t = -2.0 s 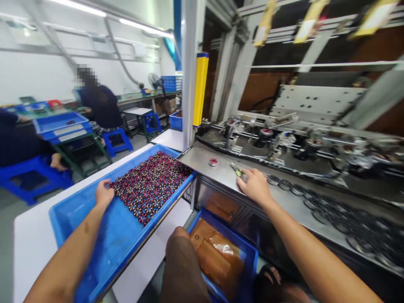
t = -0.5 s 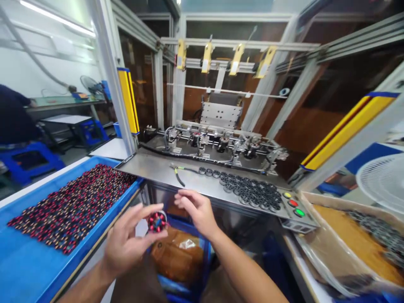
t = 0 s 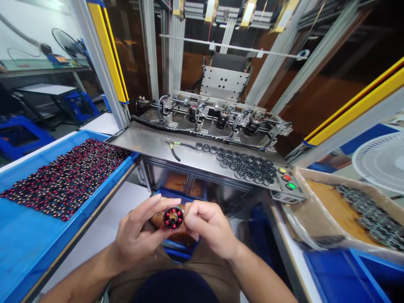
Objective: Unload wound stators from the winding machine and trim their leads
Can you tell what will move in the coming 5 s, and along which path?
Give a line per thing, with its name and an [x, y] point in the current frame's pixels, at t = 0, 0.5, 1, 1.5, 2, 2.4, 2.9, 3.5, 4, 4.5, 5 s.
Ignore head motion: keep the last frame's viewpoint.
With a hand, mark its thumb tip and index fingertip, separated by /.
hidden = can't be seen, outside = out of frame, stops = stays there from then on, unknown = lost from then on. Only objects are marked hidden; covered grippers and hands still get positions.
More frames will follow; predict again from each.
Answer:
wound stator with red coils: [173, 218] [169, 219] [167, 211] [171, 222] [175, 219] [173, 218] [171, 221] [171, 221] [172, 226] [165, 218] [164, 225]
left hand: [172, 227]/[159, 196] [173, 222]/[167, 200] [170, 220]/[157, 185] [176, 235]/[166, 193] [174, 232]/[167, 196] [172, 230]/[176, 204] [175, 230]/[172, 205] [174, 229]/[173, 207] [173, 236]/[173, 211] [172, 228]/[168, 206] [170, 234]/[167, 210]
right hand: [186, 217]/[193, 227] [178, 244]/[172, 243] [180, 246]/[171, 240] [178, 225]/[185, 238] [186, 227]/[192, 221] [188, 217]/[188, 227] [182, 224]/[184, 222] [183, 214]/[184, 216] [182, 216]/[182, 221] [182, 227]/[187, 214] [180, 221]/[179, 227]

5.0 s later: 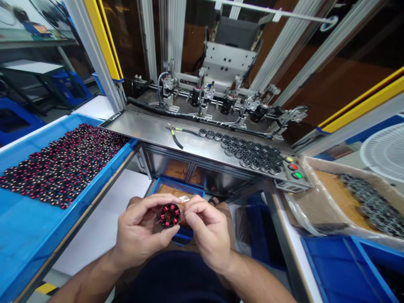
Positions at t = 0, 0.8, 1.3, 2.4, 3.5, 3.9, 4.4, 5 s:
wound stator with red coils: [169, 215] [170, 217] [172, 219] [179, 214] [183, 212] stops
left hand: [176, 226]/[173, 202] [176, 225]/[177, 200] [180, 233]/[182, 206] [190, 230]/[178, 202] [176, 233]/[179, 201] [186, 232]/[181, 208] [186, 233]/[174, 199] [187, 232]/[176, 201]
right hand: [187, 213]/[186, 219] [187, 224]/[184, 224] [187, 236]/[187, 211] [196, 216]/[191, 221] [198, 212]/[194, 217] [198, 209]/[196, 221] [190, 205]/[189, 221] [190, 204]/[189, 218]

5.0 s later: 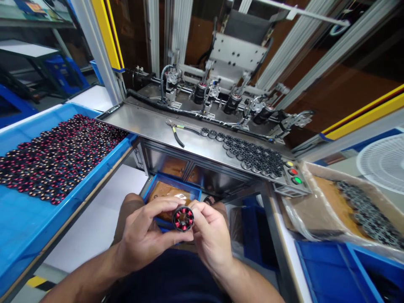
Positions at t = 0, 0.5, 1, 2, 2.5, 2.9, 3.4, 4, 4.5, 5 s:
wound stator with red coils: [184, 219] [185, 222] [187, 223] [188, 221] [188, 235] [186, 222] [185, 220] [187, 215] [192, 211] [190, 209]
left hand: [188, 237]/[178, 206] [189, 239]/[184, 212] [184, 240]/[180, 213] [183, 228]/[186, 215] [173, 213]/[193, 220] [175, 227]/[177, 204] [176, 231]/[177, 199] [177, 234]/[177, 201] [190, 224]/[199, 205] [189, 223]/[189, 201]
right hand: [191, 208]/[189, 222] [193, 209]/[191, 222] [200, 212]/[198, 223] [199, 230]/[197, 223] [202, 222]/[196, 228] [209, 213]/[204, 221] [210, 212]/[206, 222] [212, 209]/[208, 221] [212, 211]/[210, 219] [211, 206]/[208, 219]

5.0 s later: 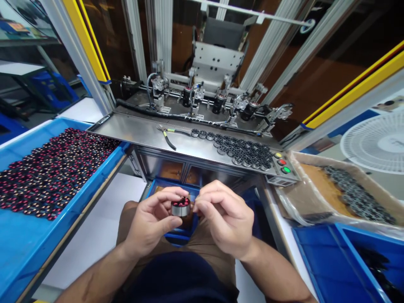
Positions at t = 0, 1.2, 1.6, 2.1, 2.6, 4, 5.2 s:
wound stator with red coils: [181, 206] [184, 213] [179, 209] [178, 213] [179, 226] [127, 200] [152, 203]
green and black cutting pliers: [169, 134] [169, 134] [169, 134] [169, 134] [169, 134] [165, 133] [180, 234]
left hand: [181, 219]/[180, 199] [180, 229]/[179, 192] [176, 222]/[178, 197] [177, 225]/[178, 202] [169, 238]/[185, 219] [130, 211]/[121, 190] [154, 213]/[152, 191]
right hand: [198, 201]/[196, 213] [184, 224]/[187, 202] [191, 223]/[192, 218] [206, 208]/[207, 217] [201, 221]/[194, 224] [165, 142]/[169, 131] [184, 258]/[173, 220]

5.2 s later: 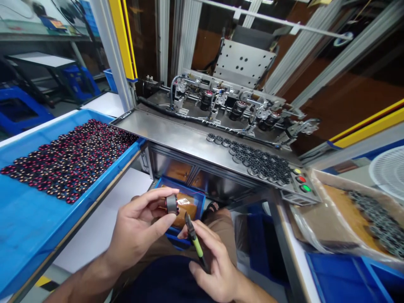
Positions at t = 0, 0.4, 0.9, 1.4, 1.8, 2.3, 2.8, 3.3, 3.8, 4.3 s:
wound stator with red coils: [172, 204] [172, 203] [171, 206] [171, 208] [172, 210] [173, 215] [174, 215] [172, 208] [175, 210] [177, 211]
green and black cutting pliers: [196, 241] [191, 235] [193, 236] [190, 238] [191, 233] [190, 233] [191, 234] [204, 229] [208, 245] [204, 245]
left hand: [173, 214]/[173, 192] [173, 214]/[174, 192] [169, 212]/[172, 198] [168, 215]/[172, 203] [169, 216]/[173, 204] [168, 221]/[173, 208] [168, 223]/[174, 212] [167, 216]/[168, 196] [168, 215]/[177, 208] [165, 218]/[173, 207]
right hand: [195, 265]/[190, 224] [193, 259]/[184, 218] [196, 257]/[186, 219] [195, 259]/[184, 219] [194, 254]/[184, 216] [195, 257]/[185, 213] [196, 252]/[185, 214] [203, 246]/[196, 210] [213, 284]/[200, 230] [212, 287]/[197, 229]

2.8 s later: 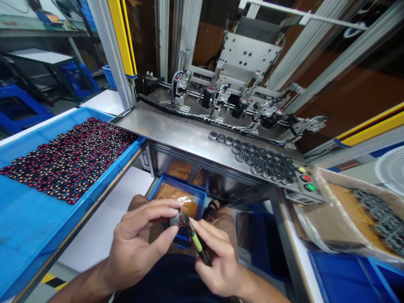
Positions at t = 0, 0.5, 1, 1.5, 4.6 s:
wound stator with red coils: [177, 219] [175, 211] [178, 213] [180, 215] outside
green and black cutting pliers: [196, 241] [208, 232] [210, 251] [207, 251] [191, 132]
left hand: [170, 227]/[177, 216] [169, 219]/[171, 200] [171, 218]/[180, 212] [168, 221]/[177, 213] outside
right hand: [200, 255]/[188, 217] [207, 248]/[199, 211] [218, 289]/[204, 234] [218, 293]/[201, 233] [189, 141]/[190, 129]

